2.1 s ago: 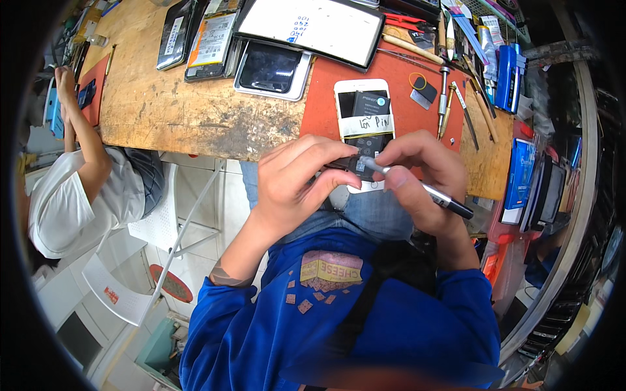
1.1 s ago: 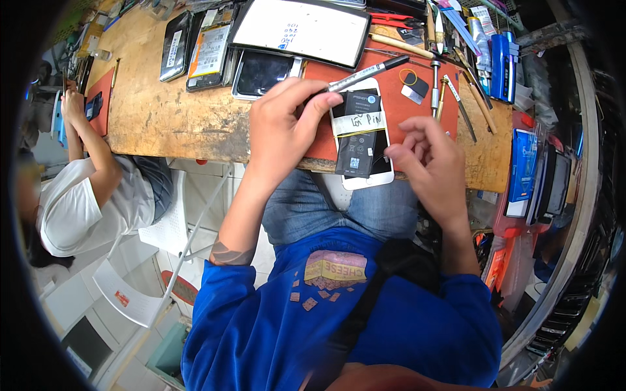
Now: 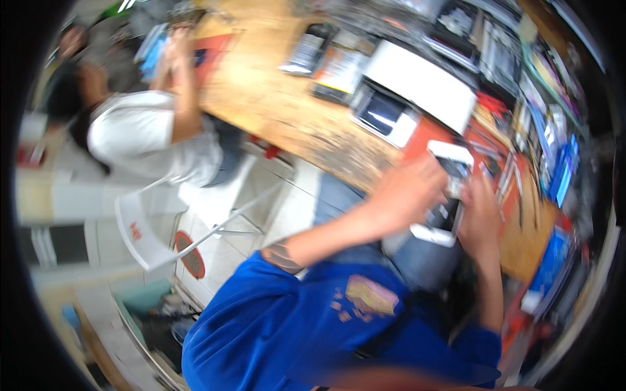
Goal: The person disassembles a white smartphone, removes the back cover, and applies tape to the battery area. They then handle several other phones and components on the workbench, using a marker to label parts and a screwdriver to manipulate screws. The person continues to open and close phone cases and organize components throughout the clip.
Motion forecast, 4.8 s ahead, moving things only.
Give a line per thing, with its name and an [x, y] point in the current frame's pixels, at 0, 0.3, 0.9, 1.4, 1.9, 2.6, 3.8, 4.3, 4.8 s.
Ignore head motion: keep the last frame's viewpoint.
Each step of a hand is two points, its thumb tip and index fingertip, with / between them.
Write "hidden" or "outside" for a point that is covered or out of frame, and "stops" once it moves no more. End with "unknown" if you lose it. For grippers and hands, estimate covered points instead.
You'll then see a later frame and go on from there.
white smartphone with taped-on battery: [445, 193] [446, 188] [432, 180] [425, 179] [441, 173] [439, 172] [229, 43] [226, 41] [232, 44]
left hand: [440, 198]/[441, 187] [435, 185]/[437, 178] [410, 162]/[413, 159] [406, 153]/[408, 152] [431, 153]/[424, 131] [439, 171]/[440, 149] [243, 45]/[235, 39] [240, 44]/[218, 43] [294, 100]/[292, 100]
right hand: [466, 192]/[468, 193] [472, 191]/[473, 191] [461, 188]/[463, 189] [450, 183]/[454, 181] [470, 176]/[473, 182] [479, 169]/[478, 176] [464, 163]/[465, 168] [460, 163]/[462, 168] [457, 158]/[462, 166]

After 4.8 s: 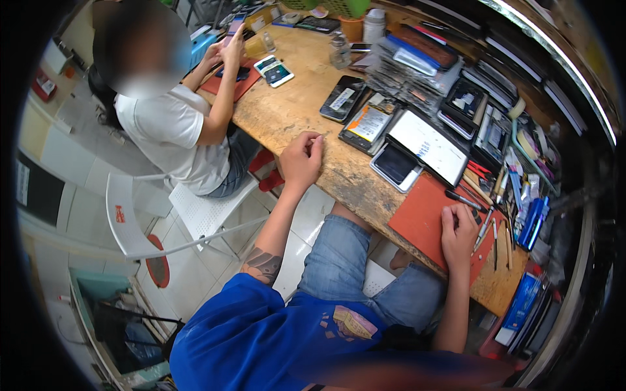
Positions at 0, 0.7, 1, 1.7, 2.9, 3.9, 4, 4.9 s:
left hand: [321, 139]/[318, 139] [318, 139]/[302, 155] [355, 152]/[335, 166] [384, 176]/[381, 175] [380, 173]/[376, 174] stops
right hand: [447, 208]/[449, 216] [443, 209]/[449, 223] [442, 210]/[447, 223] [437, 214]/[444, 222] [494, 269]/[499, 265] [499, 271]/[501, 271] [499, 271]/[502, 270] [510, 267]/[513, 260]

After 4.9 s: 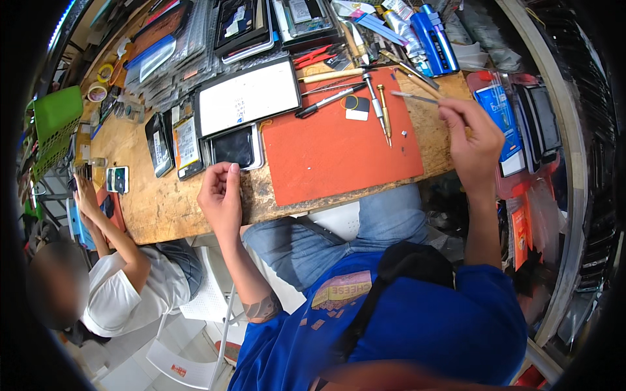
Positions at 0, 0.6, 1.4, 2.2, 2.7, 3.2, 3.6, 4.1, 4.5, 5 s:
cracked green phone with label: [159, 145] [159, 145] [159, 145] [159, 145] [159, 145] [159, 145] [159, 145] [141, 140] [224, 59] [292, 81]
tablet with white panel: [247, 96] [247, 96] [247, 96] [227, 102] [227, 122] stops
left hand: [234, 165]/[234, 169] [234, 166]/[234, 169] [234, 165]/[234, 168] [207, 133]/[203, 133] [223, 163]/[216, 160] [212, 181]/[213, 187] [165, 142]/[148, 147] [153, 136]/[130, 138] [238, 92]/[194, 45] [302, 111]/[262, 63]
right hand: [449, 114]/[445, 105] [460, 111]/[457, 105] [453, 116]/[453, 112] [451, 113]/[452, 112] [449, 108]/[450, 109] [448, 109]/[449, 111] [449, 109]/[451, 114] [452, 110]/[453, 114] [326, 84]/[318, 66] [293, 95]/[286, 61]

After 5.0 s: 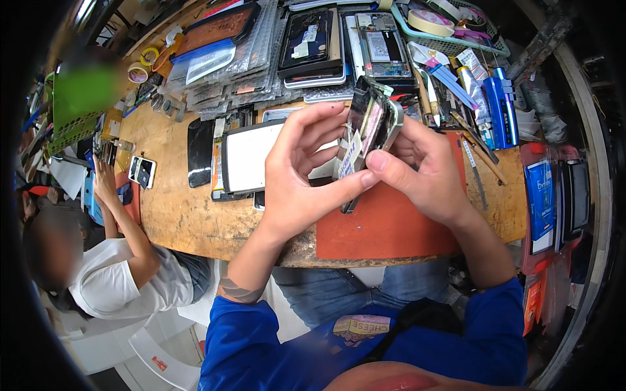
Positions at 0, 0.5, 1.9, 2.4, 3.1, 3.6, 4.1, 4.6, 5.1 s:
cracked green phone with label: [369, 137] [384, 140] [108, 338] [117, 346] [132, 334] [197, 276] [334, 190] [334, 193] [352, 159]
dark gray phone with label: [201, 152] [201, 152] [201, 152] [201, 152] [201, 152] [201, 152] [201, 152] [204, 140] [103, 309]
left hand: [374, 176]/[336, 105] [393, 176]/[360, 101] [117, 343]/[111, 330] [119, 349]/[125, 344] [139, 329]/[151, 333] [189, 275]/[217, 285] [193, 163]/[189, 173] [213, 154]/[200, 153] [112, 315]/[110, 300]
right hand: [370, 156]/[364, 110] [404, 139]/[395, 121] [362, 160]/[352, 155] [361, 165]/[354, 162] [358, 175]/[354, 171] [350, 206]/[343, 192] [352, 181]/[347, 179] [349, 181]/[351, 184] [374, 147]/[358, 135]

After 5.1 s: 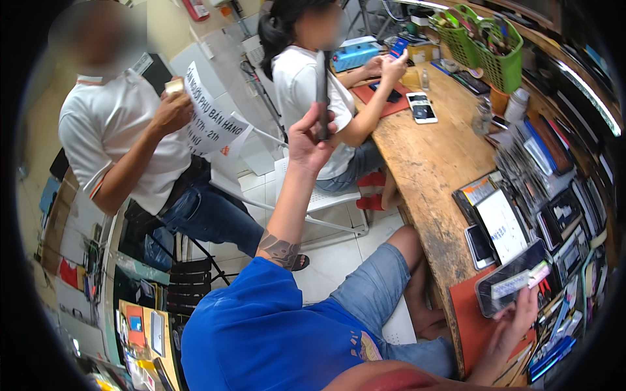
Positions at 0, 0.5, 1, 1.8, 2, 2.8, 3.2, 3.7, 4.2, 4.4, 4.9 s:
cracked green phone with label: [515, 280] [565, 287] [567, 286] [535, 278] [525, 277] [501, 278] stops
dark gray phone with label: [323, 95] [232, 103] [214, 112] [444, 157] stops
left hand: [311, 103]/[325, 101] [233, 115]/[243, 108] [216, 117]/[227, 116] [410, 174]/[414, 188] [472, 239]/[475, 251] [494, 272]/[499, 272] stops
right hand: [527, 288]/[526, 275] [561, 305]/[567, 288] [557, 309]/[562, 292] [544, 295]/[540, 286] [536, 291]/[533, 279] [514, 286]/[512, 278] stops

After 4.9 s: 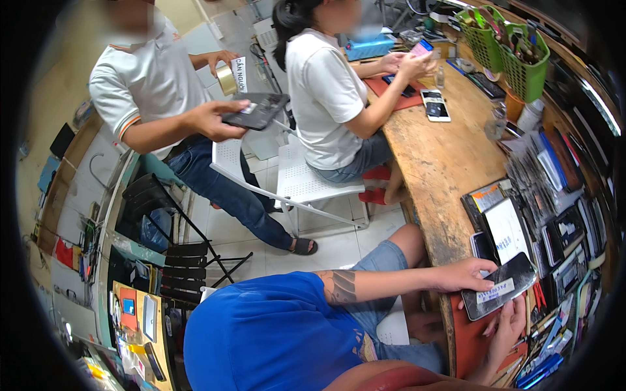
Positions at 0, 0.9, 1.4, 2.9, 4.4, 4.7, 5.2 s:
cracked green phone with label: [499, 286] [500, 286] [502, 286] [502, 288] hidden [463, 157] [463, 157]
left hand: [493, 284]/[501, 279] [485, 297]/[499, 279] [482, 302]/[502, 276] [483, 303]/[501, 279] [462, 182]/[486, 201] [469, 238]/[468, 241] [475, 254]/[469, 253]
right hand: [511, 301]/[512, 289] [510, 301]/[503, 296] [514, 301]/[505, 298] [511, 300]/[504, 300] [491, 300]/[492, 296] [491, 298]/[493, 301] [485, 292]/[485, 304]

